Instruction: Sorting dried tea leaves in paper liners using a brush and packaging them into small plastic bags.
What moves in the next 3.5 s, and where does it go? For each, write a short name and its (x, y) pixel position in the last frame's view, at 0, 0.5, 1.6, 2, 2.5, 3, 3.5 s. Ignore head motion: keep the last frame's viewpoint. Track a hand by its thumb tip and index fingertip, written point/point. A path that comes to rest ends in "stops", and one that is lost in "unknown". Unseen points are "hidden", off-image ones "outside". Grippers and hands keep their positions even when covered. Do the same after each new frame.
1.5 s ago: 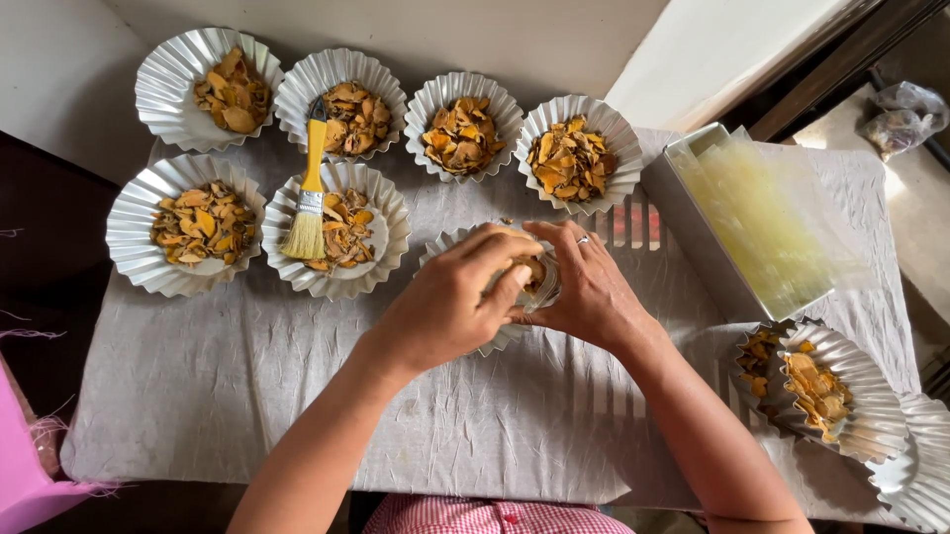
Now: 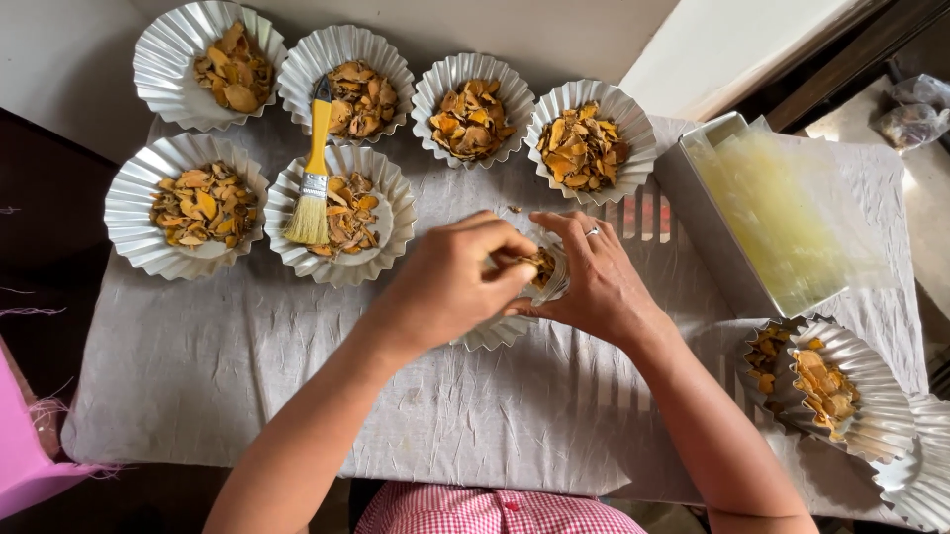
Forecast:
small clear plastic bag of dried leaves: (543, 268) (547, 258) (542, 279) (557, 310) (624, 299) (628, 289) (599, 309)
small fluted silver liner: (481, 288) (481, 288) (481, 288) (481, 288) (497, 301) (517, 336) (517, 336)
left hand: (523, 266)/(528, 263) (457, 316)/(473, 304) (535, 308)/(542, 274) (552, 346)/(562, 325) (478, 253)/(486, 240) (502, 214)/(502, 223) (592, 292)/(591, 290)
right hand: (512, 313)/(536, 217) (519, 308)/(549, 209) (514, 322)/(547, 218) (540, 339)/(559, 252) (580, 312)/(641, 227) (583, 309)/(647, 221) (565, 334)/(616, 242)

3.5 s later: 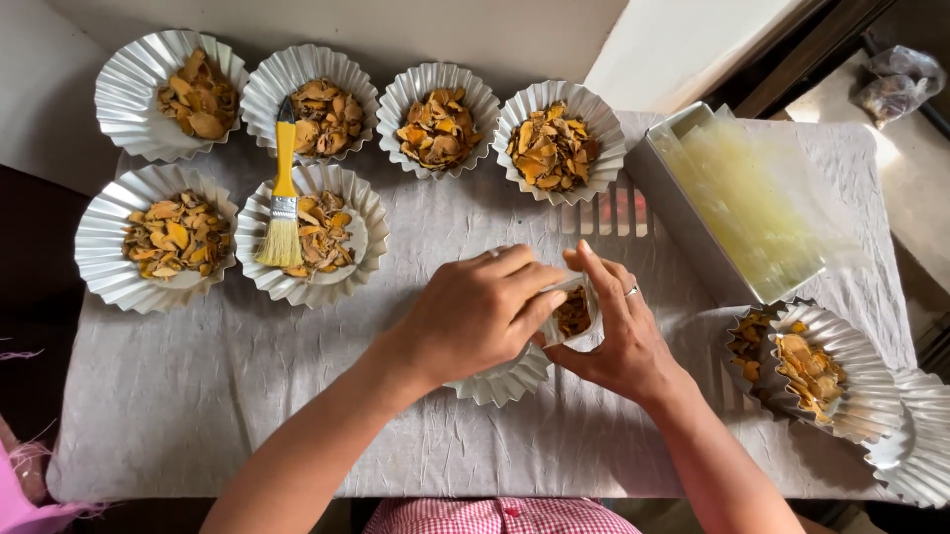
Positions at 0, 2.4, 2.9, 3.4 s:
small clear plastic bag of dried leaves: (570, 311) hidden hidden (909, 418)
large fluted silver liner with dried leaves: (830, 372) (820, 381) (816, 380) (478, 298)
left hand: (556, 297)/(557, 294) (779, 398)/(759, 417) (752, 423)/(730, 423) (461, 385)/(450, 370)

